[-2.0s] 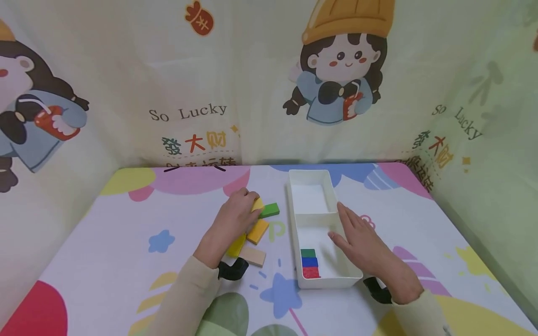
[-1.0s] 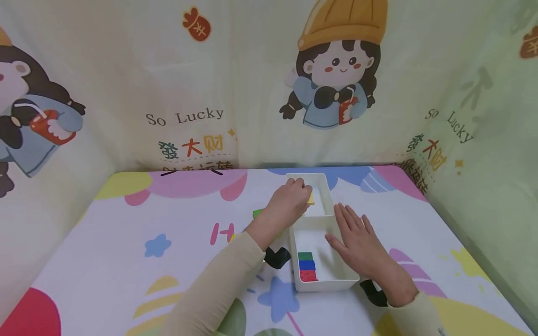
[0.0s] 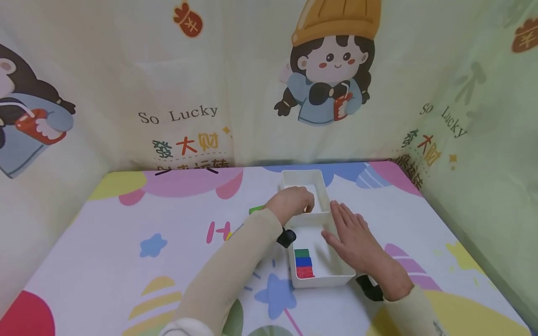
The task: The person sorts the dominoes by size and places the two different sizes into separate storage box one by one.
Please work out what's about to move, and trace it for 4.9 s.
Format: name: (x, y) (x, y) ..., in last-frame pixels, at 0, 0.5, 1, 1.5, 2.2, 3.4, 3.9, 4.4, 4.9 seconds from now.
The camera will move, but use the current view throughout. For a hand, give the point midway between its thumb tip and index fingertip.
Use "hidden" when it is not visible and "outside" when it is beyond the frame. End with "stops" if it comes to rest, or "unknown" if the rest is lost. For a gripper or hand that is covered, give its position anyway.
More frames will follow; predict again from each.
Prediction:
light green domino: (256, 210) (256, 210) (256, 210) (256, 210) (260, 210) (271, 210) (269, 207) (273, 202) (293, 193)
left hand: (305, 215) (303, 209) (279, 202) (263, 208) (270, 215) (273, 213) (271, 209) (275, 204) (294, 194)

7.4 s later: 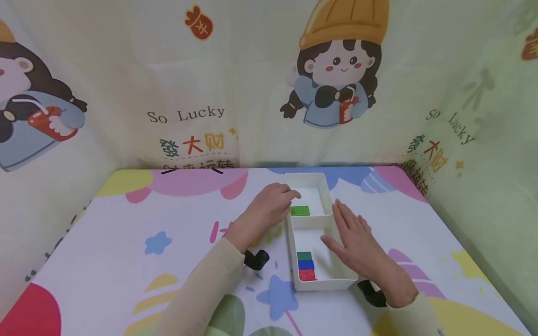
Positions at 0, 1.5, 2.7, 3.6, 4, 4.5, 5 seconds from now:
orange domino: hidden (253, 232) (258, 229) (264, 231) (266, 230) (270, 214) (291, 200)
left hand: (295, 201) (241, 217) (260, 231) (267, 235) (267, 233) (270, 216) (290, 203)

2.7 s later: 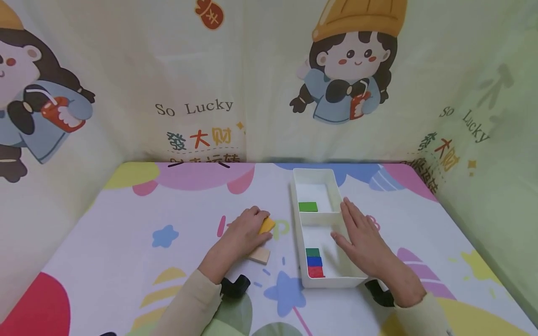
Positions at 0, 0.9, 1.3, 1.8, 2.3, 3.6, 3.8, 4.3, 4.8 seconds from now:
orange domino: (266, 226) (273, 228) (275, 227) (279, 211) (301, 197) (314, 201) (313, 201) (309, 200) (305, 200)
left hand: (269, 227) (276, 232) (276, 230) (279, 213) (300, 200) (313, 197) (313, 199) (312, 204) (313, 188)

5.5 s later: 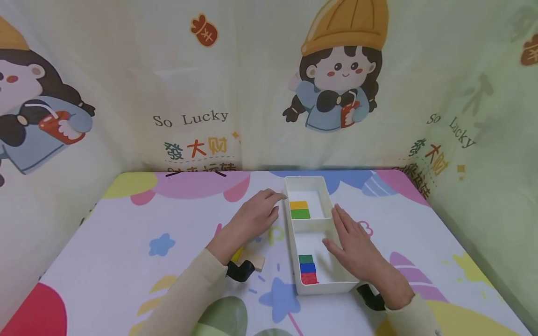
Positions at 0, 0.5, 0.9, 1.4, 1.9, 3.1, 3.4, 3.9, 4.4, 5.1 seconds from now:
natural wood domino: (255, 261) (255, 261) (255, 261) (253, 256) (256, 253) (262, 248) (263, 248) (264, 247) (264, 234) (282, 206)
left hand: (282, 205) (272, 221) (264, 237) (259, 261) (261, 259) (268, 253) (268, 253) (268, 251) (268, 237) (284, 209)

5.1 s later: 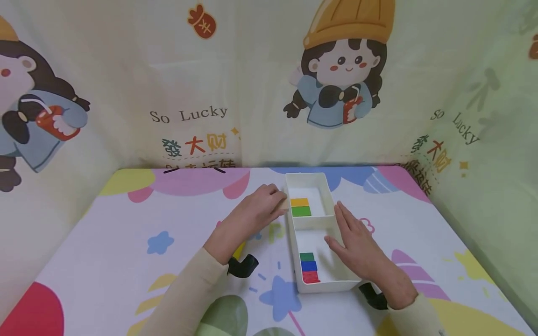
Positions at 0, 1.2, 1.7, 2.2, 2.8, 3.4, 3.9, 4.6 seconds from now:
natural wood domino: (284, 204) (307, 187) (304, 195) (301, 195) stops
left hand: (286, 208) (310, 186) (308, 191) (304, 195) (306, 187) (281, 188) (269, 201) (250, 224)

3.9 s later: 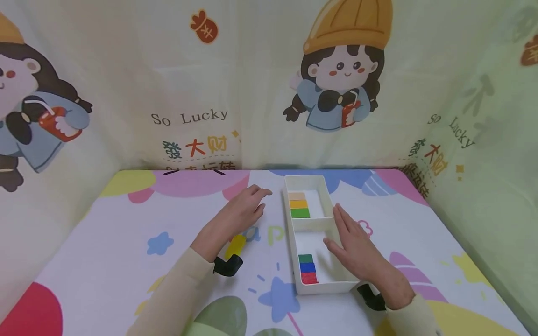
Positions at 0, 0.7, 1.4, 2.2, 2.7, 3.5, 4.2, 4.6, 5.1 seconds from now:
bright yellow domino: (235, 247) (235, 247) (238, 248) (244, 245) (245, 244) (264, 219) (290, 206) (307, 206) (321, 205)
left hand: (268, 202) (249, 225) (246, 256) (248, 248) (248, 246) (269, 221) (294, 205) (308, 206) (321, 208)

